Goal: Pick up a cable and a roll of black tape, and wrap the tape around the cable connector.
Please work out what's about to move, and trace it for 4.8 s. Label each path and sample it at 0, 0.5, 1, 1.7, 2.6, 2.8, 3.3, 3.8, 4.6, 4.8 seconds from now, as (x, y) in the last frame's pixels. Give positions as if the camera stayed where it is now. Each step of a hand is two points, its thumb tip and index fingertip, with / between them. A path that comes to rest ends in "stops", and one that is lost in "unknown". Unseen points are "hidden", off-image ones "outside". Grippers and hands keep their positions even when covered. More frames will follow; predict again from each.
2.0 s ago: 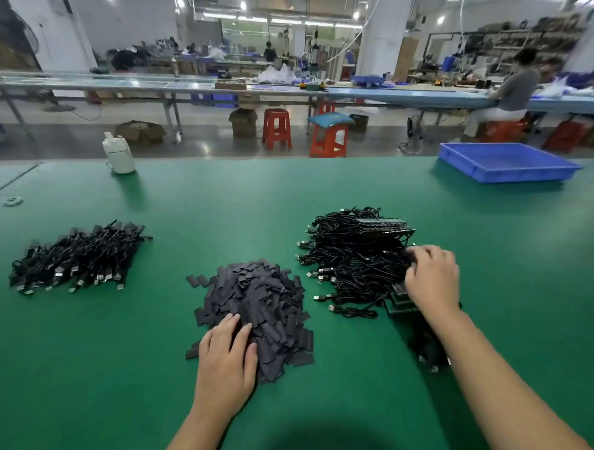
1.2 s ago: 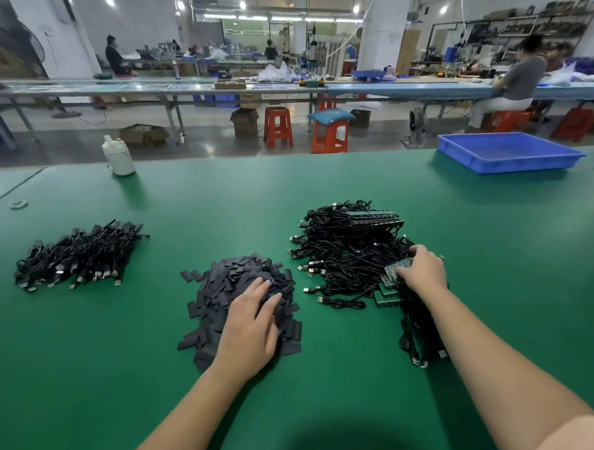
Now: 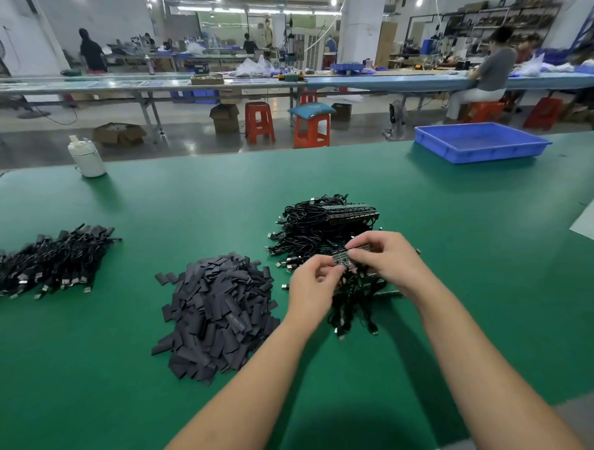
bunch of black USB cables joined by a circuit board strip: (353, 297) (335, 322) (358, 309) stops
flat black sleeve piece: hidden hidden hidden hidden (193, 302) (237, 309) (256, 325) (259, 325) (260, 331) (259, 332)
left hand: (342, 267)/(340, 264) (322, 275)/(317, 284) (293, 284)/(284, 290) (228, 301)/(212, 301) (196, 302)/(201, 301) (231, 308)/(243, 302) (254, 328)/(259, 314) (257, 327)/(262, 315) (261, 337)/(265, 319) (261, 335)/(262, 315)
right hand: (347, 255)/(346, 250) (322, 267)/(325, 268) (363, 263)/(377, 248) (273, 317)/(265, 320) (278, 321)/(270, 315) (277, 321)/(269, 316) (275, 327)/(267, 324) (276, 328)/(268, 324) (276, 330)/(268, 329) (275, 333)/(267, 330)

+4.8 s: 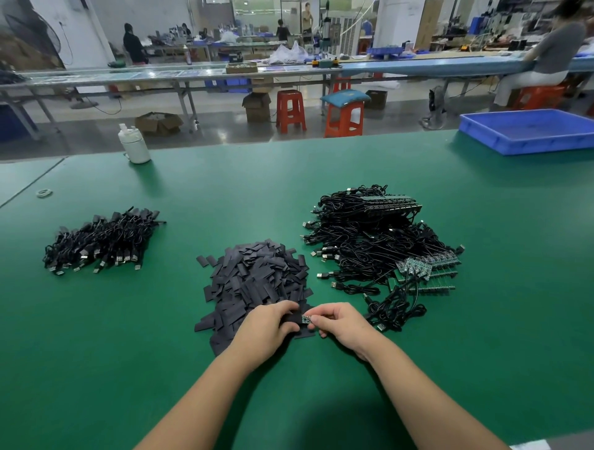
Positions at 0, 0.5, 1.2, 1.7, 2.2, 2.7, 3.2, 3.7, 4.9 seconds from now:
black USB cable with small circuit board: (342, 331) (343, 339) (339, 339) (341, 341) (347, 348) (344, 343) (338, 343) (313, 332) (145, 329)
flat black sleeve piece: (296, 317) (295, 319) (292, 318) (293, 322) (297, 317) (297, 316) (293, 315) (296, 276) (156, 286)
left hand: (299, 321)/(299, 302) (298, 320)/(298, 305) (292, 321)/(293, 309) (297, 326)/(303, 314) (299, 320)/(303, 307) (300, 315)/(295, 304) (289, 325)/(280, 324) (299, 311)/(308, 306) (165, 314)/(156, 308)
right hand: (311, 320)/(303, 316) (309, 323)/(302, 318) (300, 314)/(298, 329) (300, 320)/(294, 330) (307, 314)/(302, 325) (306, 315)/(302, 328) (303, 314)/(295, 322) (302, 286)/(295, 287) (414, 268)/(428, 261)

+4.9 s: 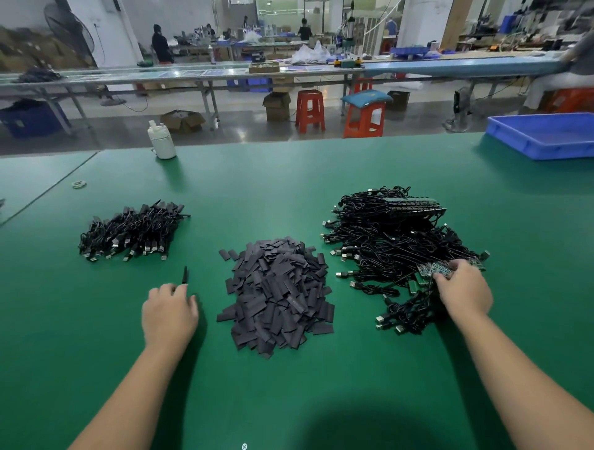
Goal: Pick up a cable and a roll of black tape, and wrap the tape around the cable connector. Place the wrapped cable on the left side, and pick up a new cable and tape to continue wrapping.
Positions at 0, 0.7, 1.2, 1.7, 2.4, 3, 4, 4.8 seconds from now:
bunch of black USB cables joined by a circuit board strip: (418, 304) (407, 313) (371, 316) (374, 314) (434, 299) (430, 295) stops
black USB cable with small circuit board: hidden hidden hidden hidden (306, 253) (347, 299) (374, 365) (383, 365)
left hand: (189, 303)/(181, 297) (310, 290)/(317, 283) (353, 279)/(350, 293) (349, 268)/(348, 288) (284, 231)/(291, 235) (338, 256)/(330, 259) (295, 304)/(295, 299) (308, 321)/(310, 310)
right hand: (436, 272)/(451, 265) (426, 265)/(432, 264) (353, 272)/(356, 270) (353, 260)/(354, 266) (418, 237)/(421, 234) (348, 255)/(336, 256) (330, 311)/(327, 321) (329, 318)/(331, 336)

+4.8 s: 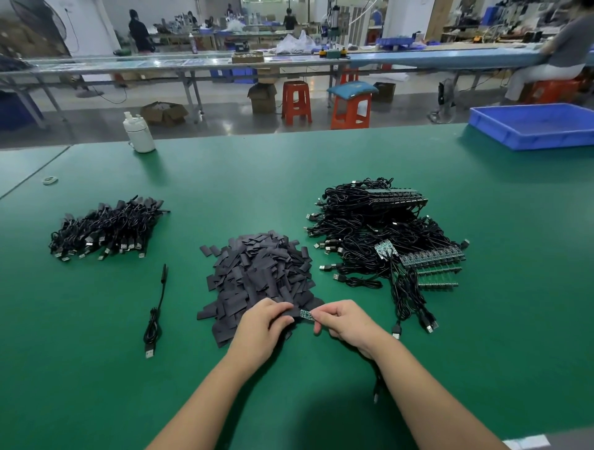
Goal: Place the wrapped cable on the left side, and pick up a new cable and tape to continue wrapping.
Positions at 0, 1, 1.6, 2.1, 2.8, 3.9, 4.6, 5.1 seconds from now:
flat black sleeve piece: (291, 312) (295, 316) (303, 321) (308, 316) (310, 315) (311, 314) (309, 320) (308, 324)
left hand: (290, 315)/(292, 304) (294, 315)/(298, 302) (307, 321)/(306, 313) (307, 317)/(310, 308) (309, 317)/(311, 304) (307, 313)/(308, 308) (305, 323)/(304, 323) (306, 322)/(306, 326)
right hand: (311, 312)/(313, 330) (312, 315)/(310, 328) (312, 318)/(311, 332) (315, 318)/(308, 322) (316, 318)/(310, 322) (316, 317)/(308, 318) (314, 323)/(308, 326) (312, 325)/(307, 333)

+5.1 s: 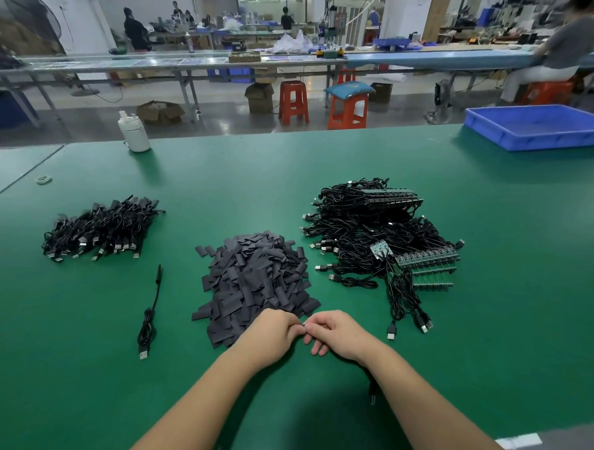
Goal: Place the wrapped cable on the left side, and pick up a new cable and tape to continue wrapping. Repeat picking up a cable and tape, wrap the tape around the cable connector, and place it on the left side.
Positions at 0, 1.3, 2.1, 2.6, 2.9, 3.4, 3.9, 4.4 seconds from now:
bunch of black USB cables joined by a circuit board strip: (399, 288) (399, 288) (399, 288) (399, 288) (399, 288) (395, 282) (381, 300) (342, 303)
black USB cable with small circuit board: (362, 366) (365, 365) (335, 350) (293, 314) (211, 302) (158, 312) (161, 317) (161, 317)
flat black sleeve piece: (303, 325) (304, 324) (297, 286) (301, 247) (194, 240) (176, 267) stops
left hand: (302, 323)/(301, 326) (292, 328)/(299, 321) (287, 302)/(294, 293) (295, 316)/(297, 325) (224, 290)/(220, 300) (161, 300)/(154, 305) (252, 270)/(256, 267) (331, 273)/(333, 279)
right hand: (307, 326)/(303, 333) (309, 324)/(303, 336) (298, 300)/(296, 302) (295, 270)/(286, 271) (326, 281)/(320, 282) (386, 279)/(414, 259) (375, 284)/(374, 287) (337, 286)/(337, 283)

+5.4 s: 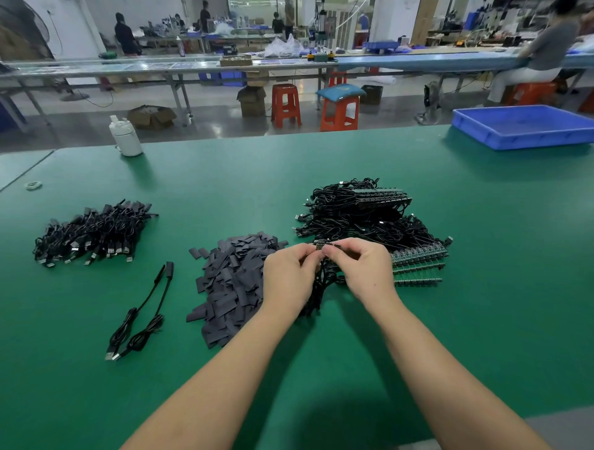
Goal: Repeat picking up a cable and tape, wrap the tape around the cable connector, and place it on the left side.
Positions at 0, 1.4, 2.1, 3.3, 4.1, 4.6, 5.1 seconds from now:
bunch of black USB cables joined by a circuit board strip: (323, 278) (394, 304) stops
black USB cable with small circuit board: hidden (300, 284) (341, 333) (355, 356) stops
left hand: (322, 246)/(321, 253) (296, 242)/(296, 241) (273, 285)/(259, 293) (303, 315)/(303, 299) (296, 309)/(298, 299) (295, 311)/(295, 298) (306, 318)/(309, 308)
right hand: (324, 247)/(325, 248) (378, 258)/(378, 244) (309, 282)/(302, 290) (314, 313)/(307, 311) (315, 315)/(307, 312) (313, 319)/(305, 316) (312, 322)/(305, 320)

